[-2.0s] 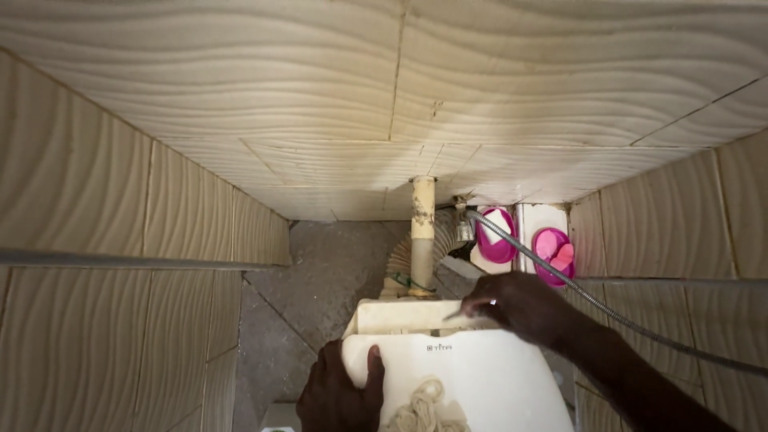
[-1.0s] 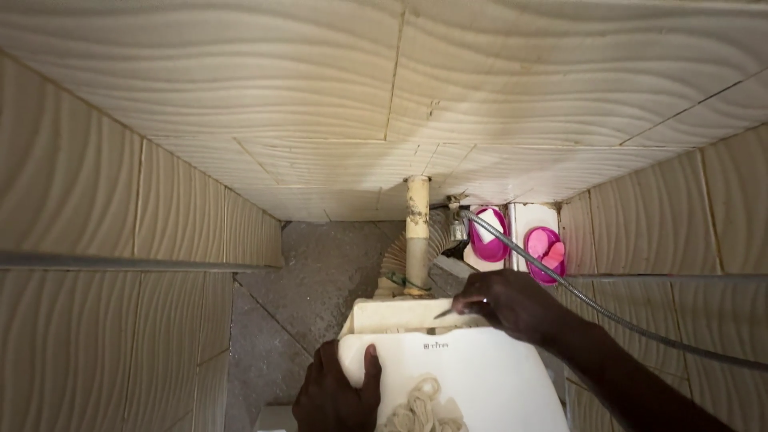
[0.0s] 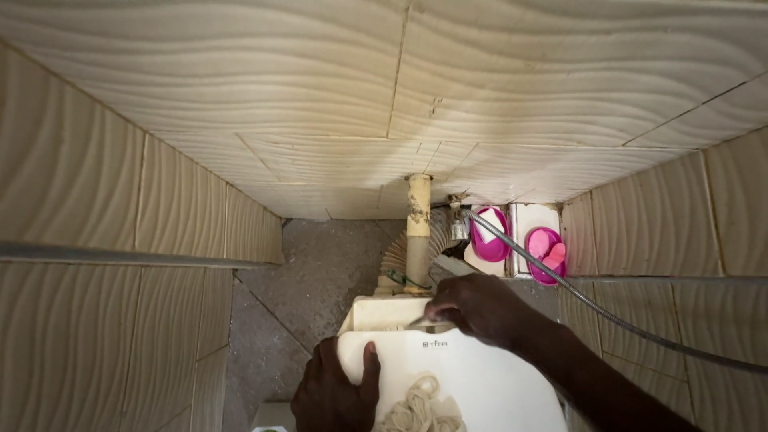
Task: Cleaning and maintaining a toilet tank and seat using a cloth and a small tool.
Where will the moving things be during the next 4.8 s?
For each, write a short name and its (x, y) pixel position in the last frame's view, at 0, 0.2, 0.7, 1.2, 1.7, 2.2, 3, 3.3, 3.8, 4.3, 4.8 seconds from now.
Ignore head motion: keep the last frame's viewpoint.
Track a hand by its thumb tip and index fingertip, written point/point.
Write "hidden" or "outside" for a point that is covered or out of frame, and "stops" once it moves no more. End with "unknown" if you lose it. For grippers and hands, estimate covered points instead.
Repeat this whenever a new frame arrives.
small metal blade tool: (419, 322) (420, 324) (407, 299) (399, 293) (392, 297) (387, 306) (368, 315) (395, 307) (413, 317) (426, 299) (415, 310)
right hand: (440, 313)/(432, 311) (441, 316)/(430, 316) (427, 310)/(417, 307) (420, 297)/(412, 294) (417, 303)/(404, 296) (406, 313)/(397, 308) (390, 315)/(380, 314) (415, 310)/(405, 310) (435, 317)/(427, 315) (443, 301)/(433, 297) (431, 310)/(424, 308)

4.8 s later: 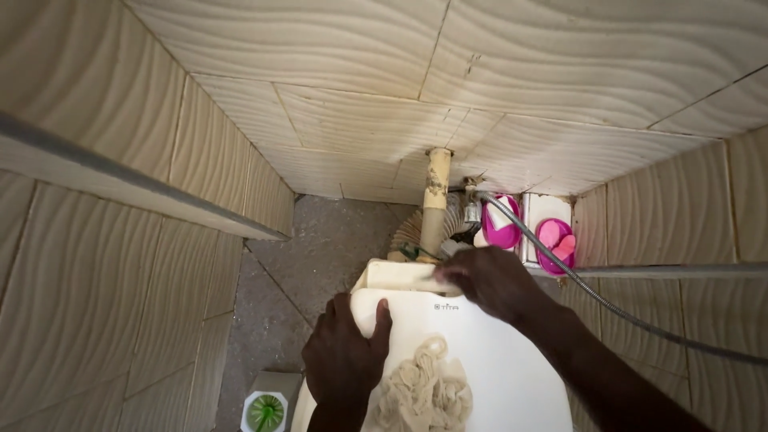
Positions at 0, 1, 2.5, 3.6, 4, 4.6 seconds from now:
small metal blade tool: (427, 278) hidden (510, 268) (536, 300) (546, 313) hidden
left hand: (384, 303)/(350, 301) (382, 299)/(350, 299) (380, 303)/(351, 300) (377, 304)/(346, 300) (374, 301)/(344, 301) (406, 399)/(400, 376)
right hand: (444, 279)/(437, 277) (411, 262)/(405, 261) (536, 275)/(530, 268) (522, 282)/(517, 275) (560, 330)/(556, 318) outside/(439, 425)

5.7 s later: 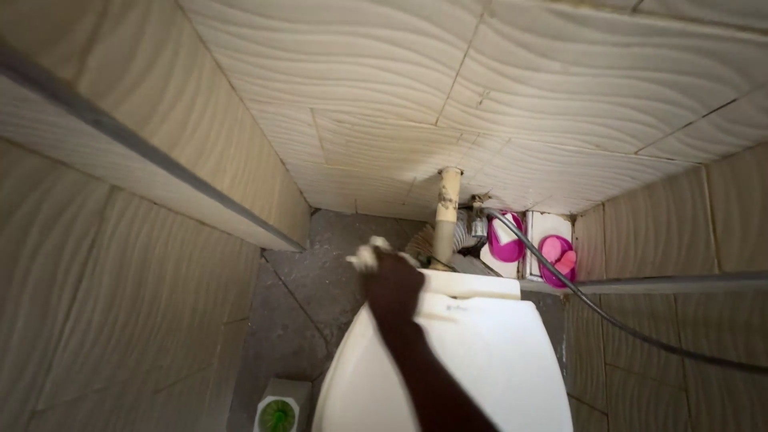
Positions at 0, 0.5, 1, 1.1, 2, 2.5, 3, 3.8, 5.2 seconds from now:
cream cleaning cloth: (372, 254) (409, 266) (436, 260) (410, 259) (490, 275) (502, 273) (420, 266) (383, 267) hidden
right hand: (368, 257)/(382, 251) (421, 276)/(421, 261) (440, 272)/(432, 249) (432, 272)/(423, 252) (509, 278)/(490, 258) (503, 279)/(493, 266) (442, 271)/(434, 261) (406, 273)/(392, 259) unknown

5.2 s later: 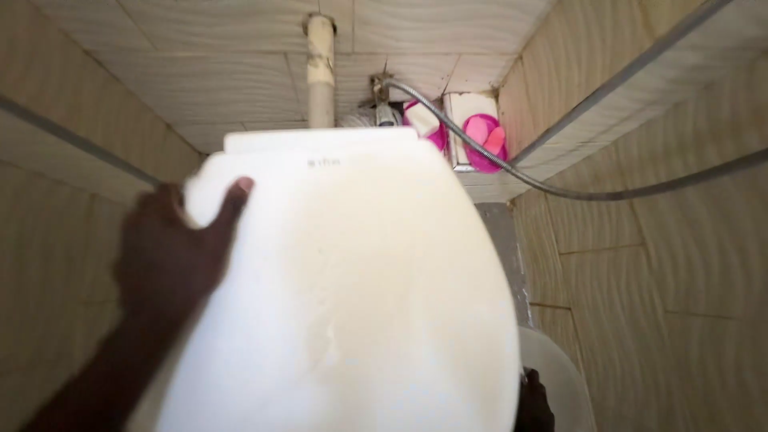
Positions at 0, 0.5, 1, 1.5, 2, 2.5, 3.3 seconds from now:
small metal blade tool: hidden hidden outside (235, 424) (248, 402) (230, 404) hidden
cream cleaning cloth: hidden hidden hidden (411, 316) (523, 281) (331, 413) (534, 392)
left hand: (253, 187)/(195, 212) (286, 227)/(225, 224) outside outside/(280, 419) outside/(239, 383) outside/(255, 383) (285, 407)/(253, 366)

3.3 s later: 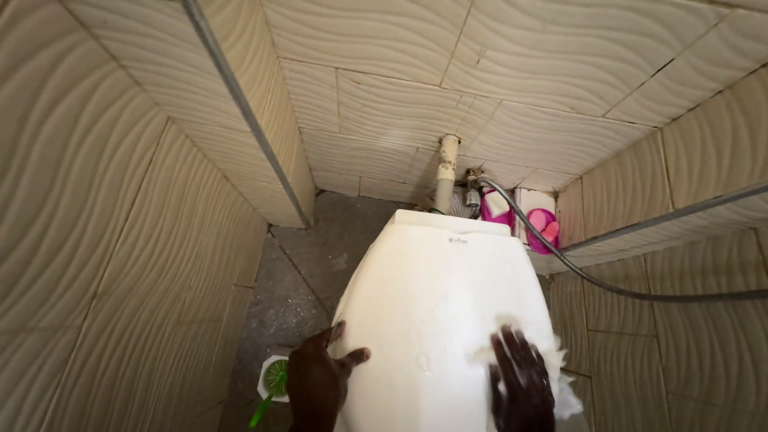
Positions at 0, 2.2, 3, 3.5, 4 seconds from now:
cream cleaning cloth: (528, 360) hidden hidden (503, 300) (487, 269)
white toilet lid: (444, 336) hidden (492, 253) (486, 116) (487, 94)

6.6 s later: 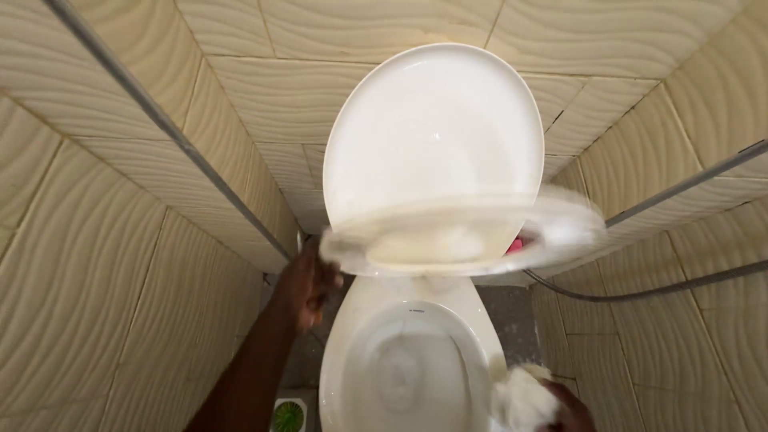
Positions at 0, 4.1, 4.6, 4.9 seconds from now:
cream cleaning cloth: (523, 398) (462, 97) (418, 101) (342, 124)
white toilet seat ring: (462, 234) (413, 149) stops
right hand: (565, 406)/(572, 389) (467, 77)/(469, 62) (428, 118)/(399, 80) (347, 137)/(330, 114)

